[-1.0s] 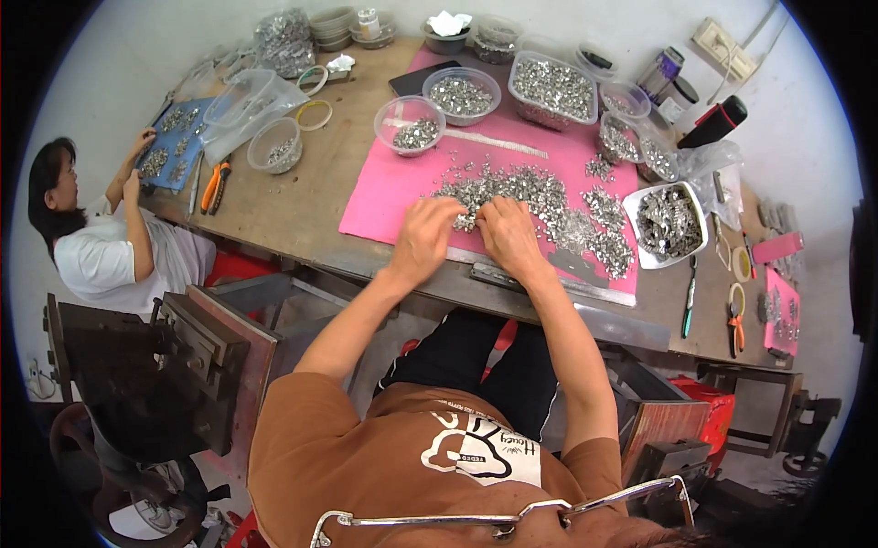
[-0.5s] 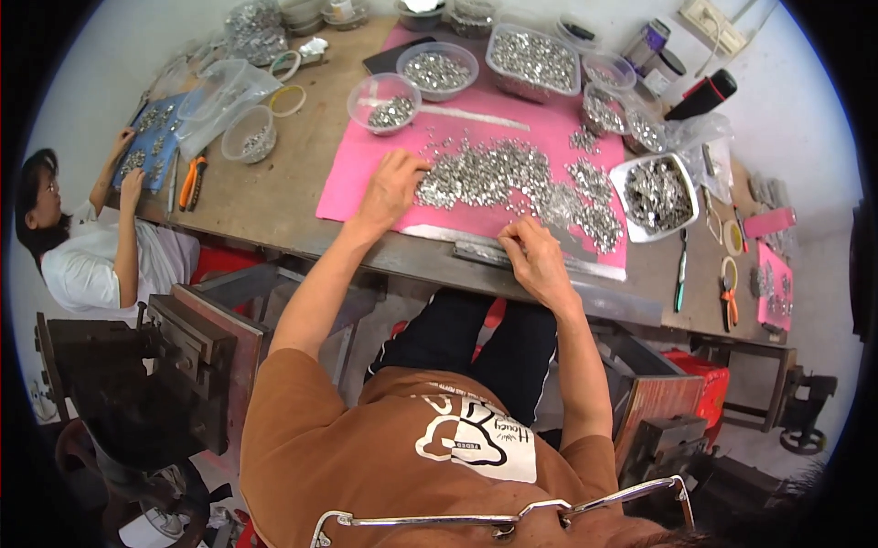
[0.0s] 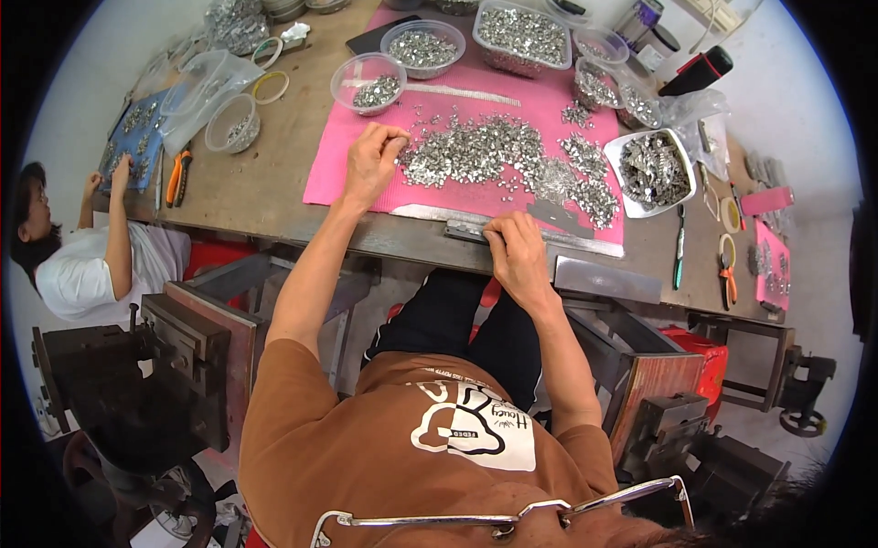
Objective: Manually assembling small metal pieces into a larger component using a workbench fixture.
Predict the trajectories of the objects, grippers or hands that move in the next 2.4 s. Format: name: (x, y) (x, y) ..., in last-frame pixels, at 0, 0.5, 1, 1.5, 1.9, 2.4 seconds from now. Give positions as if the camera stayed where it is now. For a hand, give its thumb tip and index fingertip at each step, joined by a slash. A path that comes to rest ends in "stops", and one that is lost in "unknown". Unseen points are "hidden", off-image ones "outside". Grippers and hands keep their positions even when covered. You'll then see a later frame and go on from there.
small silver metal piece: (484, 232) (483, 230) (476, 211) (490, 225) (493, 232) (493, 232)
small silver metal piece: (409, 138) (479, 189) (462, 207) (462, 202) (468, 205) (487, 231)
left hand: (405, 143)/(409, 139) (468, 189)/(472, 182) (457, 209)/(456, 202) (456, 204)/(458, 200) (463, 207)/(463, 205) (480, 232)/(480, 227)
right hand: (491, 233)/(492, 230) (485, 235)/(488, 231) (482, 211)/(483, 206) (495, 226)/(499, 221) (498, 237)/(501, 231) (496, 238)/(499, 232)

